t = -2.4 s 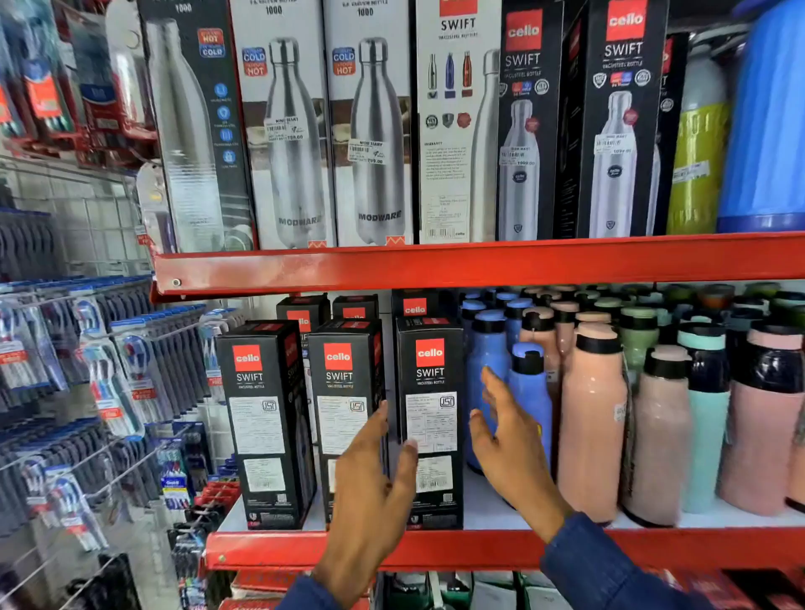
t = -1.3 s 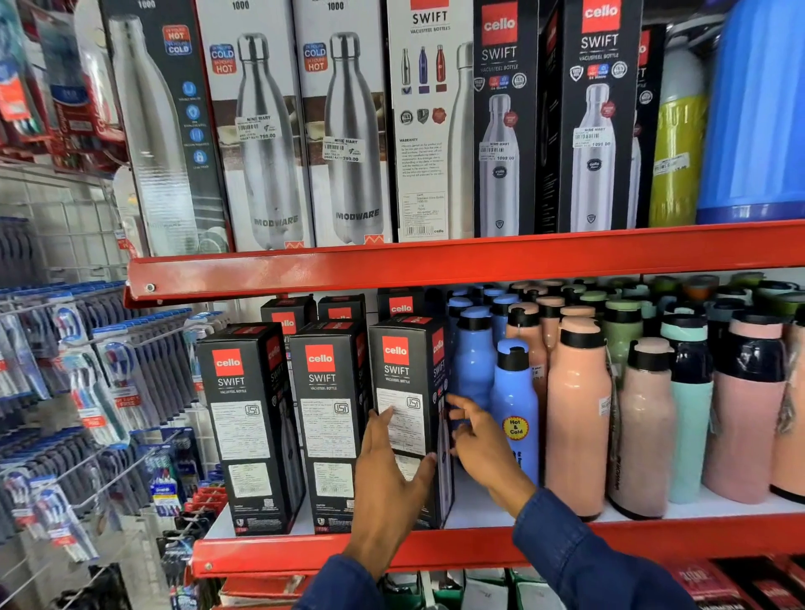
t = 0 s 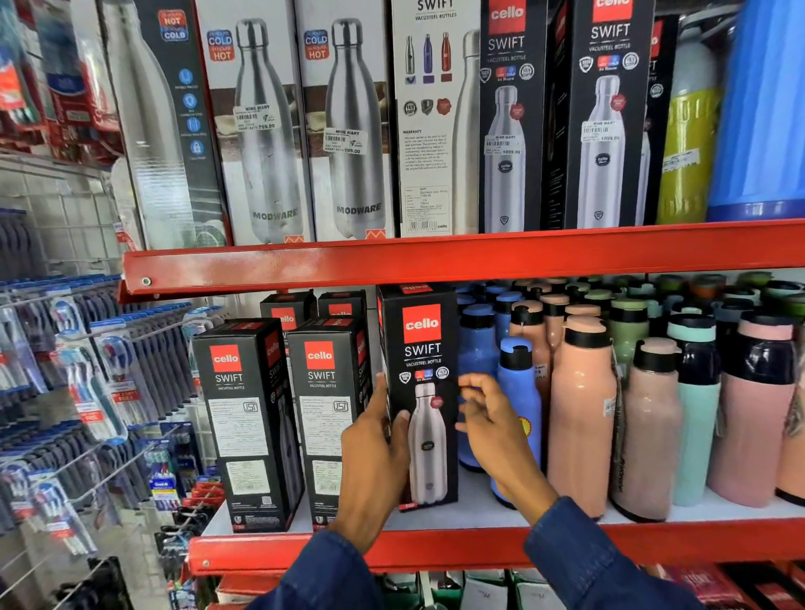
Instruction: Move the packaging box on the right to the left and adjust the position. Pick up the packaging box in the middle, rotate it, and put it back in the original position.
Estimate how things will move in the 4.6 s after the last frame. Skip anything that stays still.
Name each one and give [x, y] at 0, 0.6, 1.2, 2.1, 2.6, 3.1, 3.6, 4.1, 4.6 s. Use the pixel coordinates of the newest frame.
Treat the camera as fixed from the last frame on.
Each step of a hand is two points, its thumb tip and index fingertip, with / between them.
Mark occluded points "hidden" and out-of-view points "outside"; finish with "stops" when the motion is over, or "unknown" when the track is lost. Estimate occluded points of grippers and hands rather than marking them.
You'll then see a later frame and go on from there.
black Cello Swift bottle box: [423, 397] [416, 423] stops
black Cello Swift bottle box: [328, 421] [328, 421] [328, 421] [328, 421] [312, 411] [285, 437] [307, 403] [326, 425] [329, 429]
left hand: [405, 411]/[387, 365] [394, 437]/[387, 401] [400, 441]/[386, 398] [309, 434]/[304, 398] [307, 443]/[279, 384] [286, 459]/[247, 381] [284, 449]/[269, 378] [306, 458]/[295, 402] [309, 448]/[301, 398]
right hand: [470, 404]/[455, 383] [462, 438]/[447, 415] [459, 450]/[453, 421] [332, 458]/[359, 407] [349, 455]/[329, 406] [337, 452]/[315, 405] [320, 429]/[330, 389] [345, 447]/[350, 411] [352, 443]/[361, 409]

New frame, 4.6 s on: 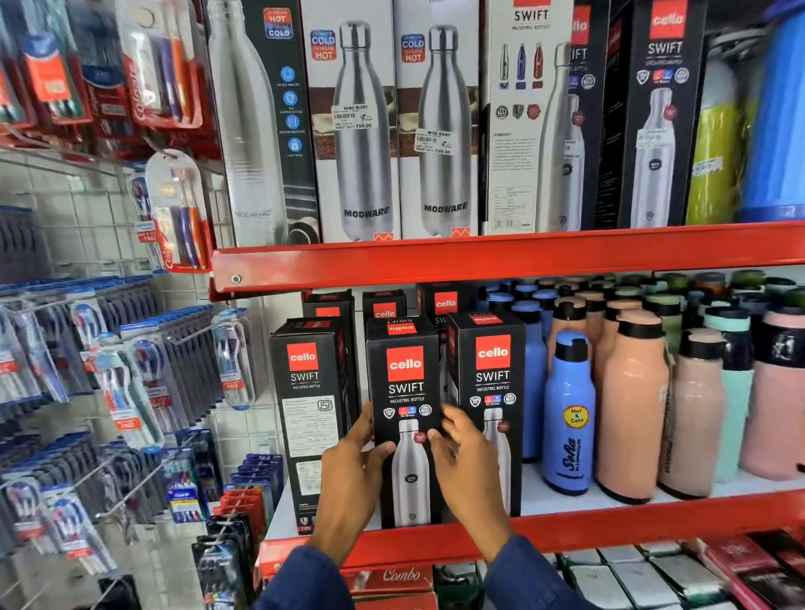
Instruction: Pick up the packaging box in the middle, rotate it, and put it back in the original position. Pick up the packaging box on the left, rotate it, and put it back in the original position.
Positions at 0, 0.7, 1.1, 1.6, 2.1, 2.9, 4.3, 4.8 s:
black Cello Swift bottle box: [313, 424] [313, 424] [313, 424] [299, 417] [281, 422] [319, 409] [325, 429] [321, 430]
left hand: [389, 443]/[375, 394] [366, 451]/[364, 433] [291, 448]/[265, 414] [324, 455]/[273, 401] [315, 471]/[238, 404] [304, 460]/[285, 403] [307, 464]/[297, 420] [307, 463]/[297, 424]
right hand: [434, 436]/[437, 402] [446, 442]/[446, 413] [336, 450]/[343, 396] [342, 447]/[321, 406] [374, 427]/[356, 401] [341, 458]/[344, 419] [354, 463]/[358, 434] [355, 470]/[358, 438]

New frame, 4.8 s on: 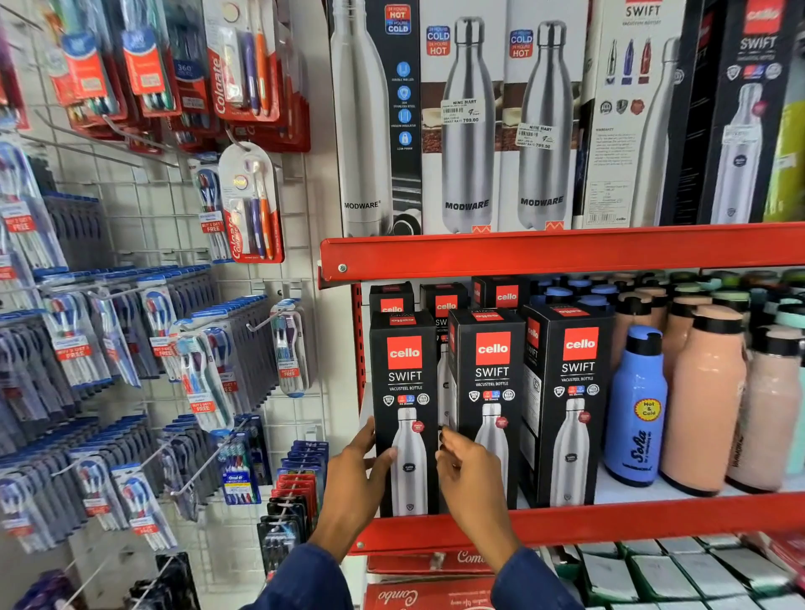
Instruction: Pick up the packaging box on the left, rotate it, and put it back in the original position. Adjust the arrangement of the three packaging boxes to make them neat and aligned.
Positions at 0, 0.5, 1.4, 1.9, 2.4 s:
left hand: [396, 447]/[380, 409] [442, 453]/[444, 427] [482, 453]/[451, 421] [485, 454]/[453, 420] [549, 461]/[536, 433]
right hand: [443, 455]/[441, 425] [524, 454]/[518, 434] [518, 448]/[512, 421] [523, 453]/[523, 423] [619, 443]/[614, 426]

